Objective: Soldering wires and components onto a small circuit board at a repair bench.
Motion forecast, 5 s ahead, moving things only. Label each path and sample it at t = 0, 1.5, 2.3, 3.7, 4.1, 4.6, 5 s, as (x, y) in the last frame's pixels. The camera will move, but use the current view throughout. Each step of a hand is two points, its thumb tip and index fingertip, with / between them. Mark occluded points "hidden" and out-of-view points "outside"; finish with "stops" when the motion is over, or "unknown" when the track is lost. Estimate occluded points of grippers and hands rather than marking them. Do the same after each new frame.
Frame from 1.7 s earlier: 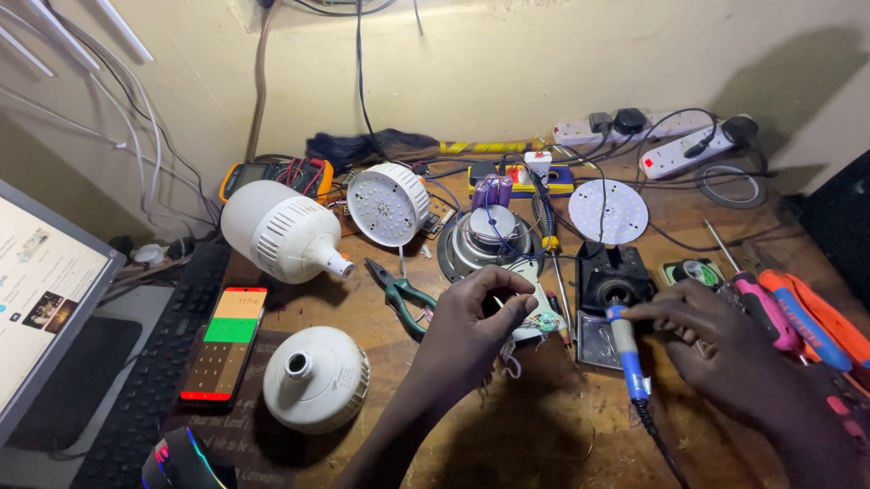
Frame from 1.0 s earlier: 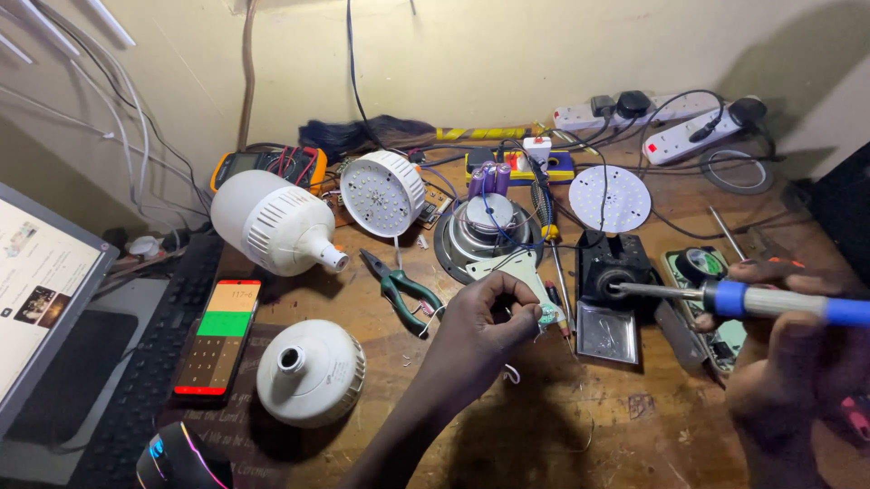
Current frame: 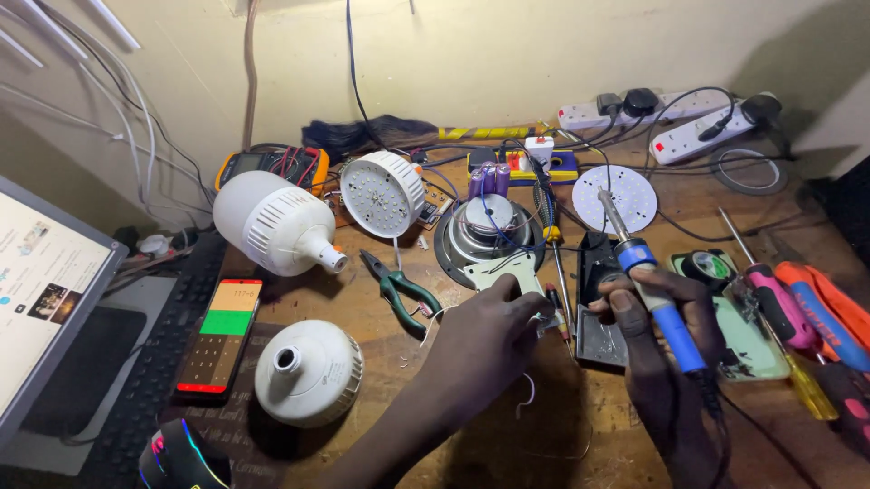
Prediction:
blue and grey soldering iron: (650, 284) (590, 306) (589, 308) (820, 341) (808, 339) (572, 315) (595, 295)
small green circuit board with coloured wires: (545, 318) (541, 318) (546, 319) (702, 303) (660, 308) (601, 316) (541, 324)
pale green flat plate: (514, 280) (514, 280) (514, 280) (517, 299) (523, 296) (510, 297) (511, 283)
thin pink and white wire: (527, 388) hidden hidden (494, 351) (497, 348) (482, 350) hidden
left hand: (533, 329)/(545, 314) (518, 312)/(539, 291) (516, 326)/(540, 305) (503, 282)/(517, 269) (504, 289)/(516, 274) (483, 288)/(491, 273) (528, 326)/(528, 320)
right hand: (622, 296)/(639, 276) (539, 331)/(574, 301) (545, 333)/(578, 312) (817, 340)/(746, 308) (682, 311)/(706, 288) (542, 333)/(560, 320) (559, 334)/(594, 300)

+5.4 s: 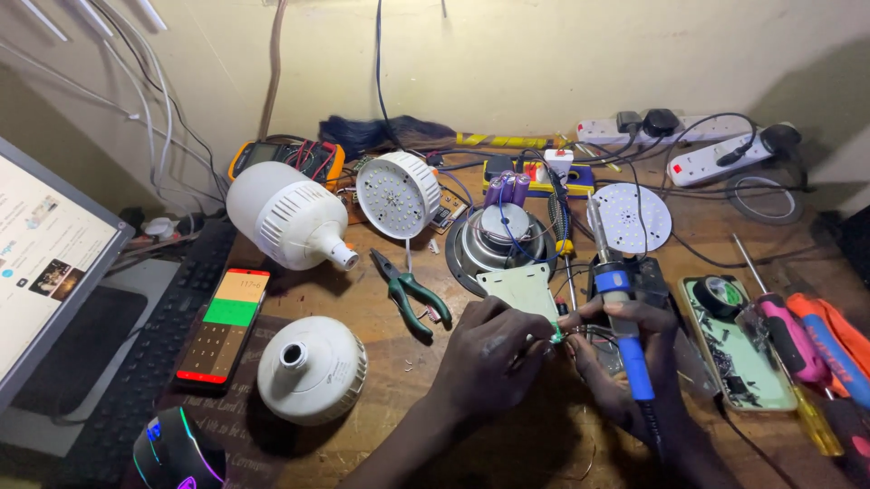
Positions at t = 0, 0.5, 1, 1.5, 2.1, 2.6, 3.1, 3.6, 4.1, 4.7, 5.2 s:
blue and grey soldering iron: (618, 308) (597, 302) (610, 308) (634, 314) (658, 325) (647, 332) (647, 345) (638, 332) (639, 338) (683, 398) (672, 422)
thin pink and white wire: hidden hidden hidden (507, 386) (528, 411) (545, 423) (556, 414) (541, 419) (533, 414) (510, 392) (514, 388)
left hand: (545, 340)/(544, 339) (538, 342)/(532, 336) (514, 319)/(519, 311) (514, 327)/(523, 309) (549, 339)/(531, 315) (572, 356)/(543, 333) (547, 338)/(529, 331) (555, 347)/(546, 334) (553, 343)/(531, 321) (534, 325)/(512, 302) (536, 323)/(514, 303)
right hand: (576, 343)/(615, 314) (560, 341)/(589, 306) (569, 345)/(605, 314) (598, 340)/(629, 321) (604, 354)/(656, 322) (587, 364)/(648, 333) (584, 371)/(651, 349) (574, 362)/(634, 335) (573, 354)/(639, 339) (678, 404)/(679, 388) (667, 423)/(662, 411)

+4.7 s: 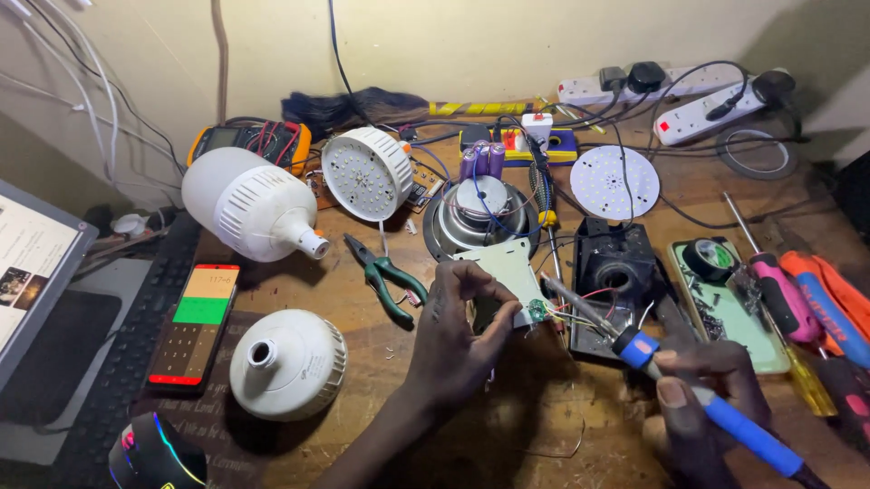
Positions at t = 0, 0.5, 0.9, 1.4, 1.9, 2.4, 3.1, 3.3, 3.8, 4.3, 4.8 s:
blue and grey soldering iron: (673, 376) (661, 403) (656, 402) (659, 400) (654, 399) (653, 399) (653, 399) (654, 397) (643, 395) (659, 399) (662, 398)
right hand: (667, 384)/(669, 365) (656, 404)/(650, 391) (649, 402)/(642, 395) (655, 404)/(647, 390) (653, 402)/(645, 392) (648, 395)/(642, 392) (647, 395)/(639, 386) (642, 391)/(645, 382) (640, 389)/(630, 383) (648, 395)/(648, 386) (650, 396)/(653, 386)

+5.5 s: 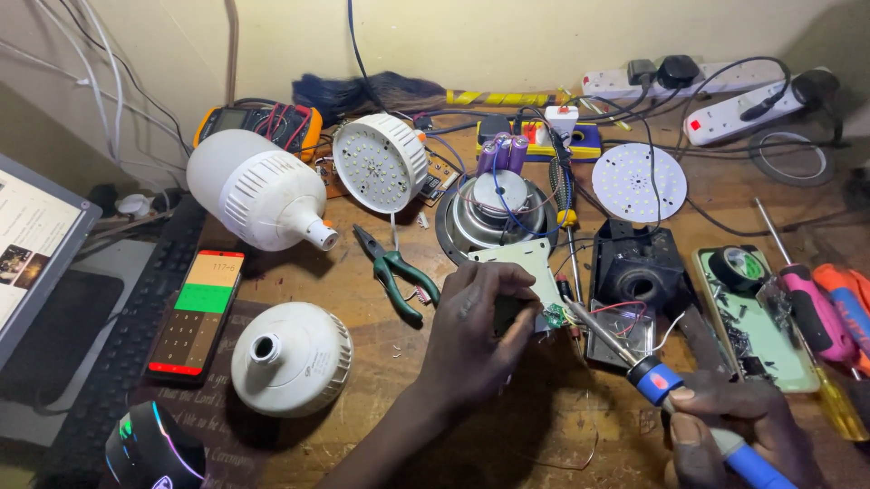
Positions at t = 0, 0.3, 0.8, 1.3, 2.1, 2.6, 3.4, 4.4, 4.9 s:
blue and grey soldering iron: (695, 414) (695, 391) (606, 301) (603, 289) (605, 285) (605, 288) (603, 289) (605, 295) (677, 364)
thin pink and white wire: hidden hidden hidden (497, 381) (511, 370) (526, 376) (561, 383) (559, 381) (568, 381)
left hand: (536, 309)/(528, 288) (533, 314)/(538, 308) (531, 314)/(532, 308) (535, 313)/(541, 305) (535, 321)/(532, 305) (533, 321)/(538, 302) (540, 314)/(530, 306) (543, 321)/(527, 313) (542, 318)/(526, 315)
right hand: (682, 410)/(682, 400) (666, 387)/(694, 368) (562, 329)/(598, 287) (560, 327)/(596, 274) (565, 327)/(598, 274) (563, 327)/(598, 275) (556, 325)/(596, 276) (560, 331)/(600, 283) (667, 367)/(690, 350)

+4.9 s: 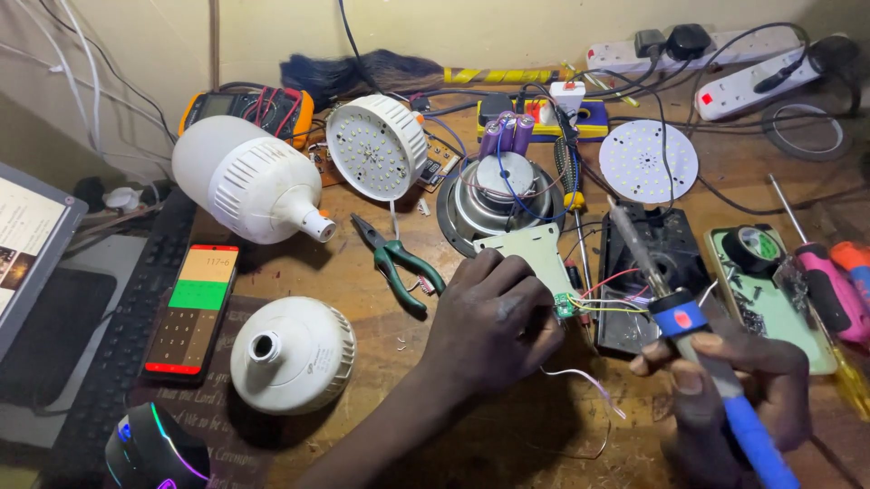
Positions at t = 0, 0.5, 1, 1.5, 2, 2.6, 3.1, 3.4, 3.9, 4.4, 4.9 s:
blue and grey soldering iron: (703, 359) (613, 292) (624, 283) (623, 284) (641, 298) (729, 430) (722, 420) (722, 417) (729, 410) stops
thin pink and white wire: (585, 378) (574, 381) (591, 377) (595, 387) (596, 386) (603, 394) stops
left hand: (556, 312)/(539, 309) (557, 315)/(542, 308) (561, 322)/(535, 313) (550, 325)/(538, 311) stops
right hand: (692, 363)/(716, 343) (571, 325)/(606, 282) (569, 322)/(620, 273) (570, 321)/(619, 270) (586, 328)/(637, 287) (710, 432)/(698, 402) (717, 430)/(713, 406) (720, 424)/(719, 398) (725, 421)/(725, 396) (720, 417)/(718, 398) (715, 420)/(720, 401)

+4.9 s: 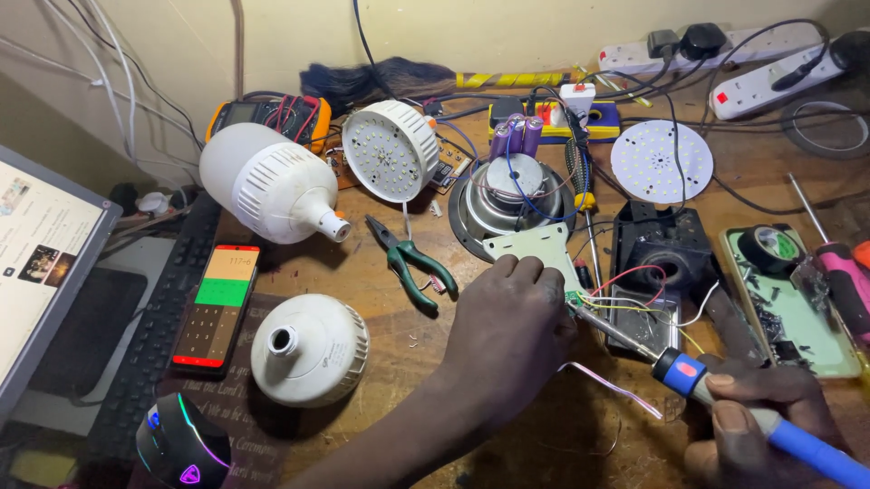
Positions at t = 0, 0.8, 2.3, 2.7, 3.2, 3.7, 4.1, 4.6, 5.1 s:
blue and grey soldering iron: (729, 401) (733, 401) (740, 404) (731, 404) (737, 404) (728, 404) (749, 405) (649, 298) (623, 287)
thin pink and white wire: (606, 384) (601, 390) (601, 392) (600, 392) (599, 391) (601, 388) (602, 385) (580, 378) (578, 367)
right hand: (719, 412)/(723, 393) (729, 412)/(721, 389) (734, 410)/(734, 394) (725, 417)/(719, 397) (733, 410)/(726, 383) (721, 420)/(716, 388) (745, 414)/(744, 382) (594, 336)/(643, 287) (582, 318)/(622, 274)

